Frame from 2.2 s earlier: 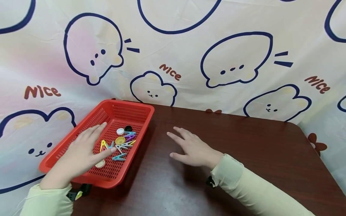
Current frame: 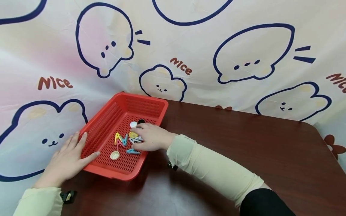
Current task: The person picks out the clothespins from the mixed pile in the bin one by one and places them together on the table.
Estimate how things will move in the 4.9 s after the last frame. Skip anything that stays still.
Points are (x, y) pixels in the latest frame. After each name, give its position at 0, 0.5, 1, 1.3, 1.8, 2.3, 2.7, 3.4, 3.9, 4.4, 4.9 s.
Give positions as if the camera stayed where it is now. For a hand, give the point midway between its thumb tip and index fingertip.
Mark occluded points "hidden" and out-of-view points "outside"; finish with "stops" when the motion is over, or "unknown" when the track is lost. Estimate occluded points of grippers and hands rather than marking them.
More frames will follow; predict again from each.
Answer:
light blue clothespin: (133, 152) (133, 152) (127, 151) (124, 151) (120, 151) (120, 146) (121, 134) (134, 120) (152, 120) (173, 123) (194, 131)
right hand: (128, 138) (122, 149) (127, 155) (130, 155) (121, 153) (115, 145) (116, 130) (129, 114) (147, 113) (168, 116) (188, 125)

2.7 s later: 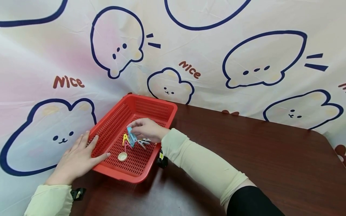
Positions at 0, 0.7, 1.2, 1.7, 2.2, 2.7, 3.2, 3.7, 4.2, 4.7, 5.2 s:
light blue clothespin: (131, 134) (144, 121) (161, 122) (181, 125) (201, 134) (212, 138) (198, 139) (197, 140) (192, 139) stops
right hand: (125, 130) (138, 115) (155, 114) (175, 118) (194, 128) (207, 131) (193, 134) (192, 133) (193, 133) (190, 129) (159, 114)

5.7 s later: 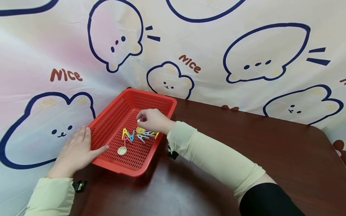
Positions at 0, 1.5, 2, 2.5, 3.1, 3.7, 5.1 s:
pale grey-white clothespin: (142, 138) hidden hidden hidden (134, 145) (129, 130) (158, 112)
right hand: (134, 123) (136, 142) (134, 143) (137, 144) (127, 142) (123, 122) (155, 105)

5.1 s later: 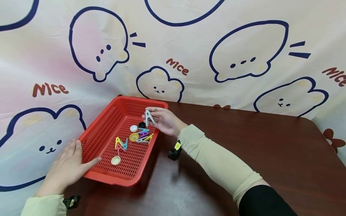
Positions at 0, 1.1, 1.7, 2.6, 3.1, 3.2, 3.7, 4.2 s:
pale grey-white clothespin: (149, 118) (191, 121) (197, 133) (193, 137) (191, 138) stops
right hand: (144, 110) (186, 114) (193, 127) (188, 131) (186, 132) (187, 131) (178, 120) (146, 119)

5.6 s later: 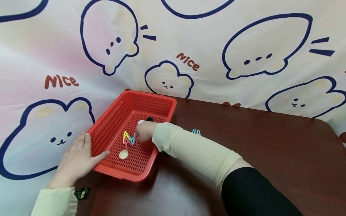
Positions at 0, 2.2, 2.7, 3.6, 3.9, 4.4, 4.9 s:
pale grey-white clothespin: hidden (146, 149) (141, 148) (131, 123) (133, 123) (158, 114) (185, 115)
right hand: (139, 138) (145, 145) (140, 146) (126, 119) (128, 116) (151, 108) (178, 108)

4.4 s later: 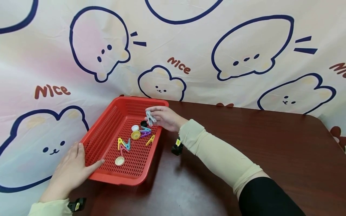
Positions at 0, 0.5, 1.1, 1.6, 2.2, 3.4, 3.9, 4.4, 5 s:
pale grey-white clothespin: (150, 118) (178, 117) (202, 127) (203, 135) (202, 135) (199, 136) stops
right hand: (144, 112) (171, 111) (197, 121) (198, 128) (197, 129) (169, 117) (137, 130) (130, 145) (133, 159)

